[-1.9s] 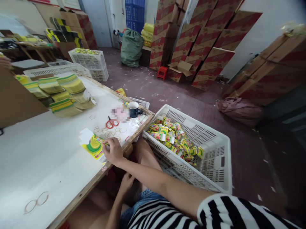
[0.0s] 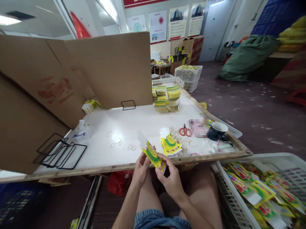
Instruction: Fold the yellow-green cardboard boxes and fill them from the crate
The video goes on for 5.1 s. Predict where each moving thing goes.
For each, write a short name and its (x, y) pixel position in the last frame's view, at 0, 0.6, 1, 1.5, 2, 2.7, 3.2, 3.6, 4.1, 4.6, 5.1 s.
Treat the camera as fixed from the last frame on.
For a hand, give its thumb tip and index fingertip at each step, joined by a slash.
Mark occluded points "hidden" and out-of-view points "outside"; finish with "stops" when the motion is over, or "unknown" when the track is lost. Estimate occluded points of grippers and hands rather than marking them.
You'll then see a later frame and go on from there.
yellow-green cardboard box: (152, 155) (150, 161) (153, 162) (154, 161) (155, 163) (155, 173) (154, 175) (151, 172) (153, 176) (159, 177) (252, 172)
left hand: (149, 157)/(151, 148) (147, 157)/(149, 151) (151, 159)/(151, 154) (152, 162)/(150, 154) (151, 162)/(141, 151) (151, 172)/(147, 159) (151, 175)/(146, 156) (149, 172)/(149, 160) (151, 174)/(150, 160) (156, 174)/(155, 162) (154, 168)/(155, 162)
right hand: (158, 167)/(158, 155) (154, 170)/(156, 160) (158, 164)/(157, 163) (158, 164)/(156, 164) (160, 162)/(157, 159) (157, 166)/(154, 156) (158, 161)/(157, 155) (155, 166)/(151, 160) (153, 167)/(152, 160) (159, 166)/(157, 163) (204, 150)/(206, 147)

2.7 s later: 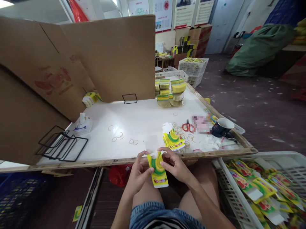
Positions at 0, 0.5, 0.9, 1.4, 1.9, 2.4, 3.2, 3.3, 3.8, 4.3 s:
yellow-green cardboard box: (158, 169) (157, 171) (154, 168) (156, 172) (162, 174) (263, 172) hidden hidden hidden hidden
yellow-green cardboard box: hidden hidden hidden hidden hidden (172, 140) (172, 144) (159, 161) (151, 166) (152, 167)
left hand: (155, 168)/(149, 155) (154, 171)/(148, 152) (152, 168)/(151, 156) (154, 170)/(152, 156) (159, 170)/(158, 158) (157, 164)/(158, 158) (154, 162)/(155, 155) (152, 163)/(156, 153) (147, 160)/(150, 153) (150, 166)/(142, 150)
right hand: (160, 162)/(157, 152) (161, 157)/(160, 151) (158, 162)/(154, 156) (156, 163)/(155, 156) (162, 162)/(160, 159) (211, 148)/(211, 144) (179, 147)/(181, 147) (168, 159)/(170, 157) (156, 166)/(156, 167) (156, 164)/(156, 155)

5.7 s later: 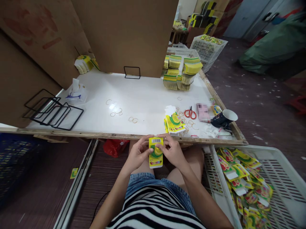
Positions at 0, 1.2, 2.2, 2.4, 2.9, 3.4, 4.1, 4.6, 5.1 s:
yellow-green cardboard box: hidden (176, 119) (158, 143) (158, 145) (159, 156) (156, 149) (156, 150) (227, 144) hidden
left hand: (155, 150)/(155, 137) (153, 146)/(153, 139) (155, 140)/(150, 130) (156, 145)/(149, 128) (158, 155)/(154, 136) (154, 149)/(154, 137) (156, 148)/(154, 134) (155, 144)/(155, 132) (146, 143)/(147, 136)
right hand: (157, 143)/(156, 138) (182, 123)/(184, 124) (162, 142)/(163, 145) (162, 144)/(164, 136) (165, 142)/(164, 145) (163, 143)/(159, 134) (159, 140)/(157, 136) (221, 140)/(221, 135) (177, 124)/(182, 122)

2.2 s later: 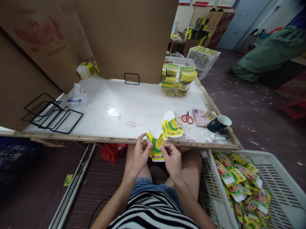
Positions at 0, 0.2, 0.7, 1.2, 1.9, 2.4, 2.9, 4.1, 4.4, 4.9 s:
yellow-green cardboard box: (156, 147) (156, 149) (157, 159) (154, 152) (154, 153) (221, 147) hidden hidden hidden hidden
yellow-green cardboard box: hidden hidden hidden hidden hidden (172, 125) (173, 124) (150, 144) (151, 152) (152, 153)
left hand: (153, 144)/(148, 134) (154, 149)/(147, 132) (156, 158)/(152, 140) (152, 152)/(153, 141) (154, 152)/(152, 138) (153, 147)/(153, 136) (145, 147)/(145, 140) (149, 144)/(141, 133) (150, 153)/(149, 140) (152, 153)/(151, 140)
right hand: (160, 146)/(161, 149) (160, 147)/(162, 140) (162, 146)/(162, 149) (161, 146)/(157, 138) (157, 144)/(155, 140) (215, 143)/(215, 139) (175, 128)/(179, 127) (156, 147)/(156, 146) (158, 145)/(155, 141) (161, 143)/(156, 141)

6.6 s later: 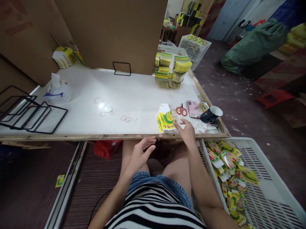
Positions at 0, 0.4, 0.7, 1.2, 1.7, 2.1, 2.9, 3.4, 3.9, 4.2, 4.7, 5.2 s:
yellow-green cardboard box: (167, 119) (169, 118) (171, 123) (156, 144) (157, 146) (159, 153) (159, 151) hidden hidden hidden hidden hidden
yellow-green cardboard box: hidden hidden hidden hidden hidden hidden hidden (167, 120) (160, 138) (155, 144) (152, 146) (154, 148)
left hand: (154, 147)/(154, 139) (146, 143)/(145, 138) (150, 142)/(151, 135) (152, 141)/(155, 135) (155, 146)/(149, 130) (156, 154)/(152, 133) (158, 151)/(156, 138) (158, 146)/(157, 137) (151, 143)/(153, 135) (152, 146)/(156, 138) (147, 139)/(156, 139) (151, 143)/(155, 141)
right hand: (176, 124)/(180, 121) (173, 122)/(177, 125) (176, 129)/(177, 131) (159, 145)/(159, 145) (161, 143)/(161, 132) (163, 139)/(162, 138) (160, 142)/(156, 137) (181, 126)/(184, 124) (169, 137)/(170, 135) (160, 145)/(161, 142) (159, 144)/(158, 145) (158, 148)/(154, 148)

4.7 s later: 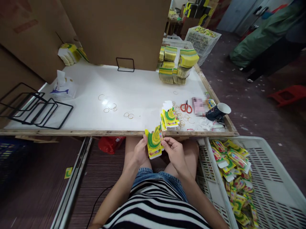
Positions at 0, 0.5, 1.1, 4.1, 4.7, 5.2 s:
yellow-green cardboard box: (154, 142) (156, 145) (159, 147) hidden hidden hidden
yellow-green cardboard box: hidden hidden hidden (176, 115) (182, 116) (158, 137)
left hand: (149, 136)/(158, 136) (153, 140)/(157, 138) (158, 146)/(155, 131) unknown
right hand: (161, 141)/(160, 141) (160, 144)/(156, 145) (165, 141)/(164, 131) (180, 119)/(183, 120) (188, 123)/(190, 124) (165, 139)/(167, 138)

